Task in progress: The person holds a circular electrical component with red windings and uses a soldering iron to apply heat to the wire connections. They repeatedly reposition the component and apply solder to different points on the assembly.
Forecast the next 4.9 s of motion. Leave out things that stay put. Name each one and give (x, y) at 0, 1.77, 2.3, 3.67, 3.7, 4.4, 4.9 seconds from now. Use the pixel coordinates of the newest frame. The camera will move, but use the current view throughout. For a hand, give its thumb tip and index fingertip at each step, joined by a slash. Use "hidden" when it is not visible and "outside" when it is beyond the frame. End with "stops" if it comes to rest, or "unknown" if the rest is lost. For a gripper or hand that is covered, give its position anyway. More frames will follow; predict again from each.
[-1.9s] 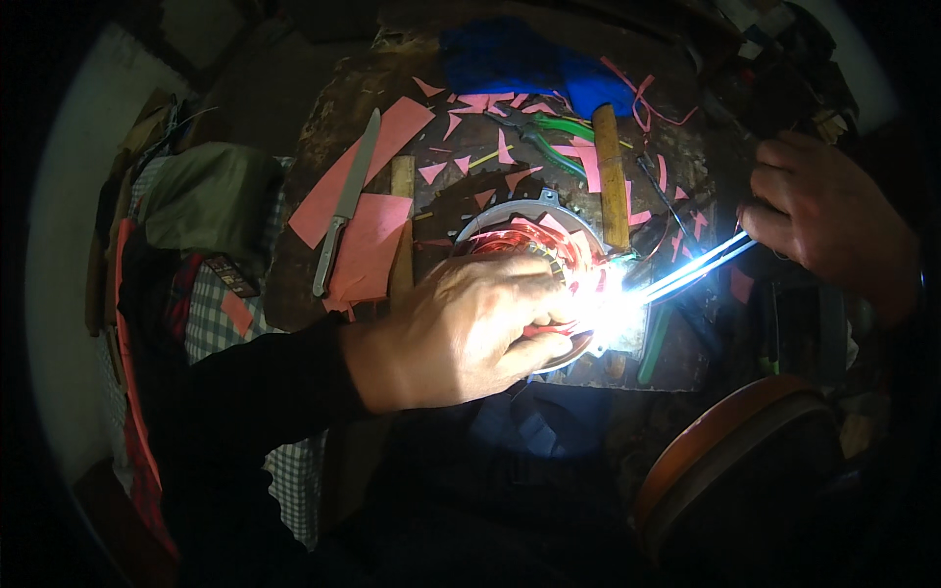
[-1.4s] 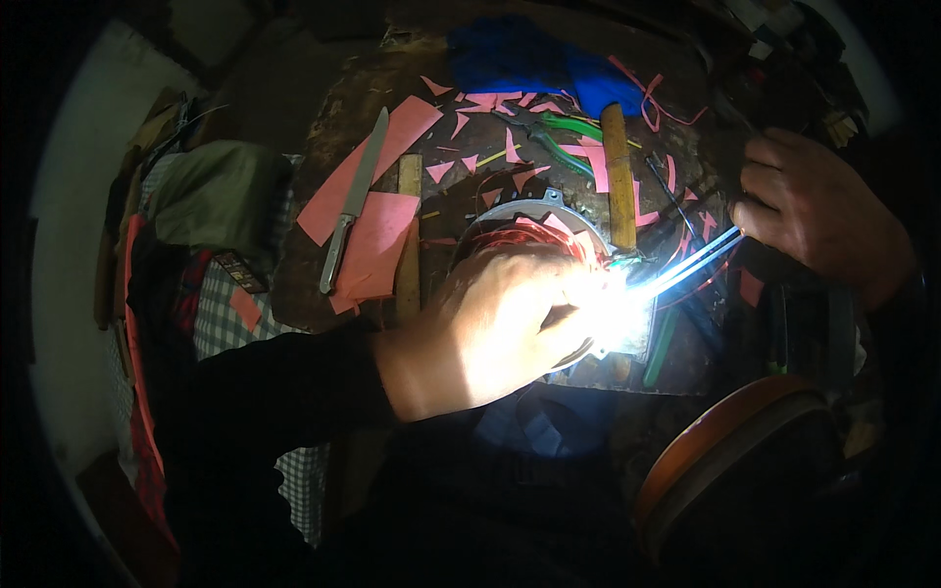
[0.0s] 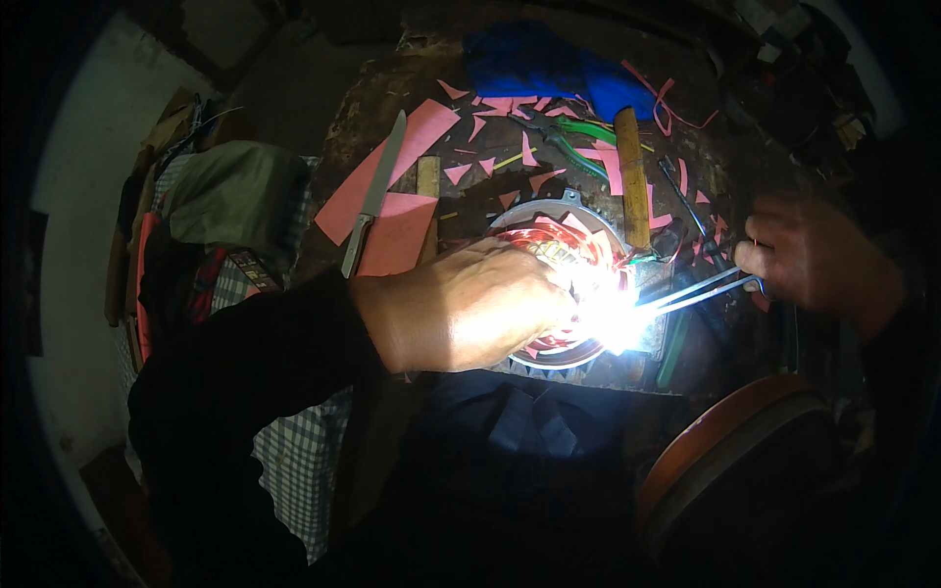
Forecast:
long steel scissors: (669, 303) (685, 349) (718, 358) (565, 414) (577, 409) (783, 349) (777, 273)
left hand: (528, 331)/(542, 319) (552, 314)/(563, 302) (488, 299)/(475, 290) (545, 372)/(555, 311) (546, 365)/(550, 300) (591, 249)/(583, 255) (345, 298)/(355, 291)
right hand: (757, 286)/(754, 257) (738, 433)/(781, 389) (824, 436)/(828, 396) (666, 389)/(664, 363) (677, 393)/(680, 363) (690, 412)/(705, 368) (685, 303)/(703, 259)

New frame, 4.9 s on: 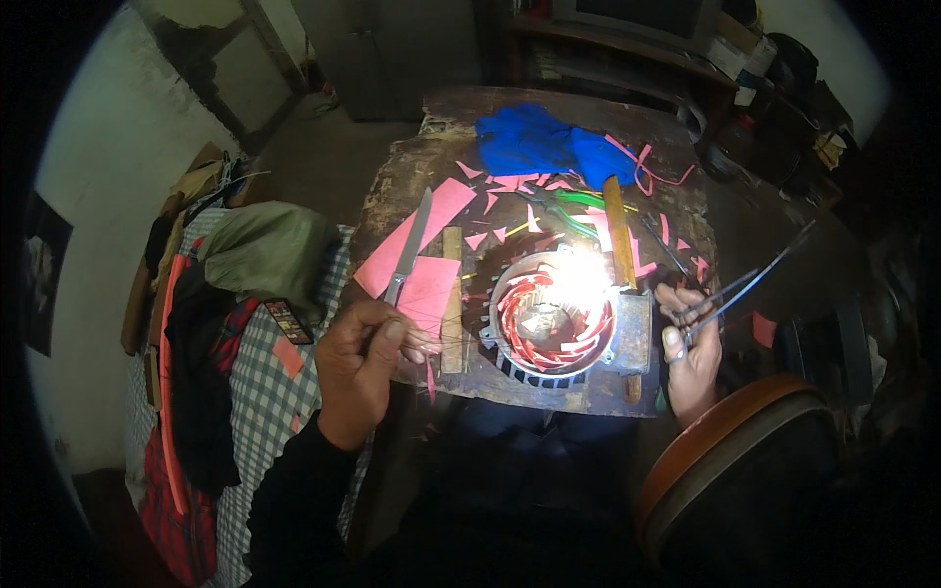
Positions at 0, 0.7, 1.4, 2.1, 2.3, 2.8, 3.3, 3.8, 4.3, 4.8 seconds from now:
round motor stator with red windings: (554, 313) (556, 314) (569, 302) stops
long steel scissors: (743, 287) (721, 287) (673, 358) (678, 319) (676, 320) (674, 327) (670, 335) (663, 349) (663, 364) (645, 377)
left hand: (394, 325)/(402, 321) (499, 364)/(486, 289) (553, 350)/(572, 335) (555, 339)/(558, 332) (551, 336)/(561, 328) (552, 339)/(547, 331) (547, 341)/(548, 336) (544, 340)/(546, 336) (542, 335)/(550, 335) (545, 331)/(544, 328)
right hand: (665, 326)/(680, 290) (655, 318)/(664, 294) (728, 405)/(737, 363) (769, 287)/(745, 258) (762, 287)/(737, 261) (751, 301)/(734, 275) (749, 318)/(736, 295) (747, 354)/(743, 322) (742, 385)/(744, 355) (721, 443)/(723, 398)

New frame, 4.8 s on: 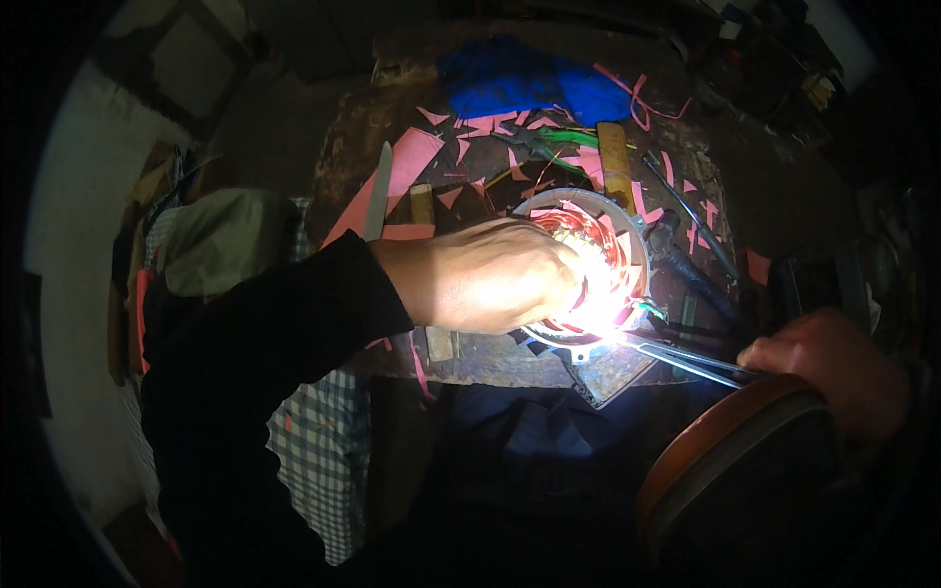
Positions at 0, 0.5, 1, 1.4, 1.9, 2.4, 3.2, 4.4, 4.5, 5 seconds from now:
long steel scissors: (669, 354) (660, 356) (669, 337) (659, 341) (654, 350) (629, 391) (533, 426) (699, 266) (700, 269) (700, 278)
left hand: (549, 309)/(547, 303) (569, 302)/(583, 289) (568, 305)/(590, 291) (569, 303)/(586, 292) (565, 293)/(570, 287) (441, 354)/(445, 327) (547, 366)/(578, 331) (625, 301)/(647, 261) (626, 306)/(658, 282) (642, 285)/(639, 275)
right hand: (755, 432)/(755, 377) (749, 441)/(719, 361) (738, 414)/(720, 344) (718, 421)/(702, 343) (700, 430)/(690, 348) (754, 478)/(751, 401) (642, 389)/(611, 356) (650, 342)/(657, 313) (647, 346)/(655, 315) (643, 356)/(655, 325)

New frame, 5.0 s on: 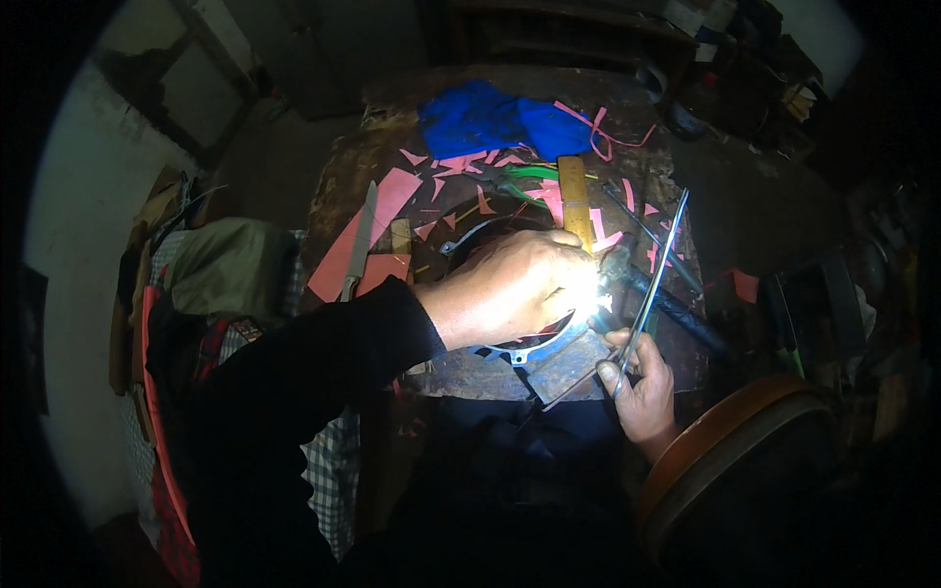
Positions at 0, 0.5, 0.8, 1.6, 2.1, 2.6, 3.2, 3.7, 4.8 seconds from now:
round motor stator with red windings: (525, 294) (514, 305) (505, 304) (521, 303) stops
long steel scissors: (651, 291) (645, 345) (621, 385) (640, 305) (637, 322) (634, 328) (634, 337) (633, 343) (600, 368)
left hand: (585, 297)/(583, 289) (568, 335)/(569, 326) (530, 335)/(534, 328) (510, 348)/(502, 337) (504, 350)/(496, 347) (505, 351)/(497, 346) (505, 350)/(489, 343) (507, 346)/(486, 342) (510, 340)/(508, 332)
right hand: (597, 365)/(611, 338) (566, 435)/(590, 389) (684, 412)/(693, 367) (736, 233)/(722, 223) (735, 264)/(711, 245) (724, 290)/(706, 264) (744, 324)/(718, 276) (730, 342)/(727, 305) (702, 431)/(723, 381)

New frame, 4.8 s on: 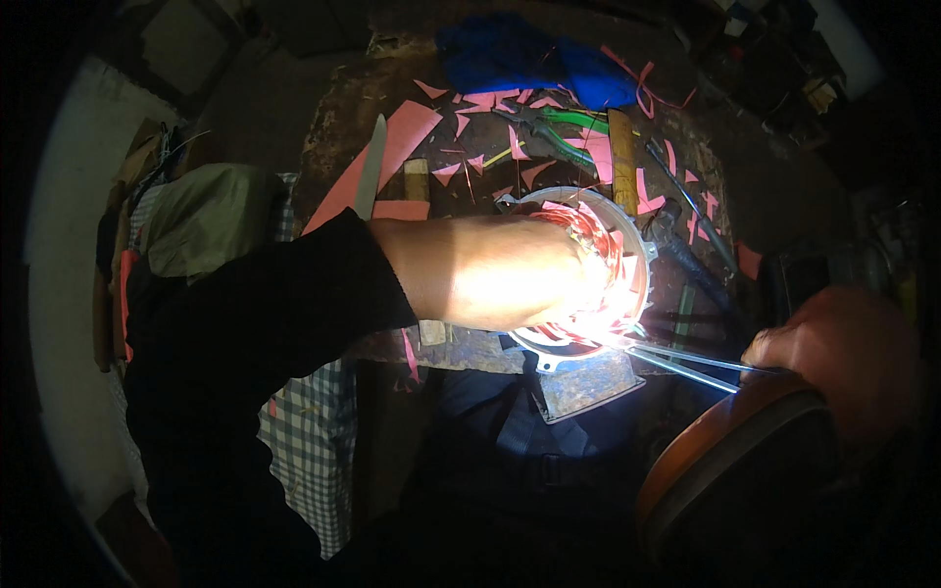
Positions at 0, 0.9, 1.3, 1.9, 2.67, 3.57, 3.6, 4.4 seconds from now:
round motor stator with red windings: (573, 273) (573, 274) (566, 275) (563, 268) (565, 272) (556, 269) (556, 268) (598, 274)
long steel scissors: (662, 357) (676, 357) (571, 490) (537, 425) (542, 416) (728, 220) (730, 208) (657, 367)
left hand: (558, 315)/(552, 304) (560, 323)/(583, 293) (501, 413)/(515, 364) (553, 389)/(579, 340) (550, 385)/(578, 336) (534, 296)/(474, 220) (534, 295)/(475, 218) (599, 400)/(624, 299)
right hand: (765, 437)/(780, 384) (799, 457)/(812, 402) (663, 448)/(642, 407) (625, 373)/(612, 360) (629, 367)/(618, 355) (677, 276)/(677, 238) (664, 272)/(668, 234) (719, 425)/(732, 388)

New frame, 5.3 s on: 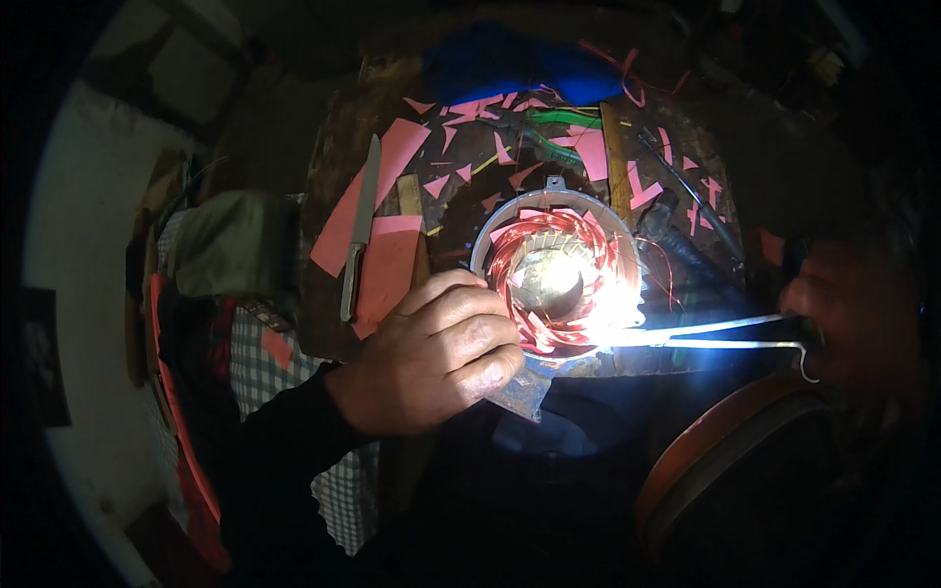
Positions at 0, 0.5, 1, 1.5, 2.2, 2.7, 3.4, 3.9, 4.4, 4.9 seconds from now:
long steel scissors: (691, 335) (699, 314) (693, 307) (684, 315) (671, 333) (642, 371) (622, 382) (632, 381) (628, 386) (624, 388)
left hand: (500, 366)/(514, 356) (535, 359)/(554, 329) (533, 332)/(535, 318) (534, 336)/(524, 324) (542, 334)/(539, 327) (523, 320)/(539, 315) (536, 314)/(548, 300) (558, 310)/(563, 291) (556, 320)/(543, 311) (559, 321)/(550, 316)
right hand: (806, 357)/(802, 310) (823, 313)/(806, 271) (816, 270)/(802, 247) (792, 282)/(796, 274) (772, 344)/(771, 317) (743, 458)/(769, 419) (696, 510)/(741, 479) (685, 502)/(754, 469) (711, 528)/(762, 475) (718, 528)/(762, 474)

